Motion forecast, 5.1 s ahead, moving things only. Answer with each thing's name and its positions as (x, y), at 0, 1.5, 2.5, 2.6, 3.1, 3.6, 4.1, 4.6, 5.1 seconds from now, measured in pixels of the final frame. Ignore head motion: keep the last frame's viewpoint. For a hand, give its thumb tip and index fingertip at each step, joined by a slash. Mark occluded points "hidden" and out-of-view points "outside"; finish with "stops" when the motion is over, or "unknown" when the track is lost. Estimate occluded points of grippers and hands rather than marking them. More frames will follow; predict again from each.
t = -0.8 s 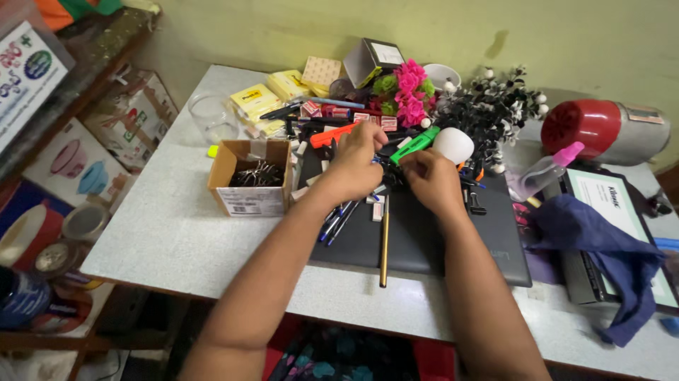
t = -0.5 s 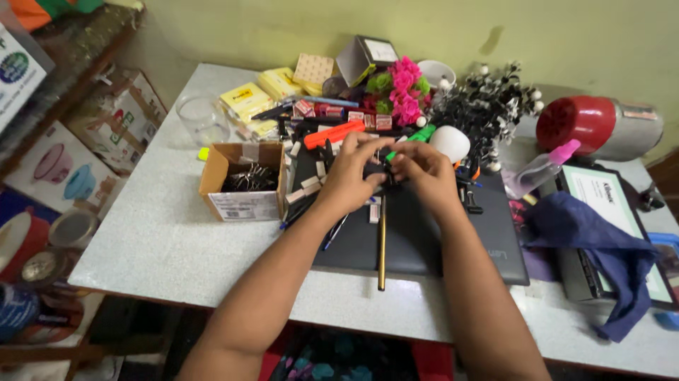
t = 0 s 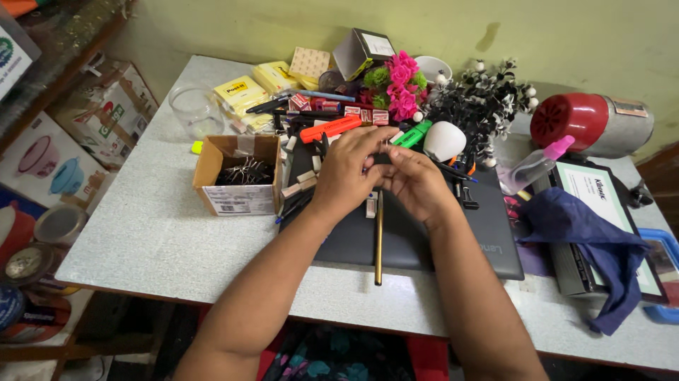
black binder clip: (382, 159) (377, 156) (386, 146) (385, 146) (392, 147) (380, 154) (380, 152) (389, 152) (387, 152)
left hand: (385, 166)/(394, 127) (355, 147)/(361, 141) (386, 154)/(387, 134) (391, 160)/(389, 132) (403, 180)/(393, 128) (399, 178)/(387, 122) (386, 175)/(383, 128) (403, 183)/(396, 128) (397, 174)/(392, 127)
right hand: (395, 152)/(375, 149) (381, 170)/(380, 140) (410, 147)/(411, 143) (411, 147)/(410, 144) (408, 148)/(410, 146) (390, 159)/(393, 156) (395, 157)/(397, 151) (405, 151)/(410, 148) (400, 152)/(404, 152)

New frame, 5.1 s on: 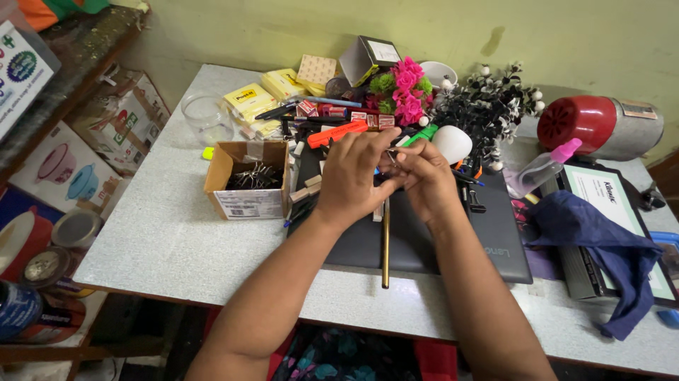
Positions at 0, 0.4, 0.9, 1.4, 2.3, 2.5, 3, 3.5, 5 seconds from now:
black binder clip: hidden hidden hidden hidden (402, 181) (398, 172) (402, 158) (398, 146) hidden
left hand: (400, 177)/(395, 131) (391, 163)/(393, 139) (304, 127)/(312, 123) (333, 144)/(340, 139) (397, 191)/(397, 177) (399, 184)/(402, 159) (398, 161)/(397, 150) (390, 153)/(390, 147) (222, 155)/(241, 134)
right hand: (404, 155)/(408, 155) (411, 155)/(407, 154) (406, 168)/(404, 157) (401, 192)/(406, 178) (404, 196)/(404, 177) (407, 183)/(409, 171) (410, 153)/(405, 148) (401, 160)/(403, 147) (394, 199)/(386, 176)

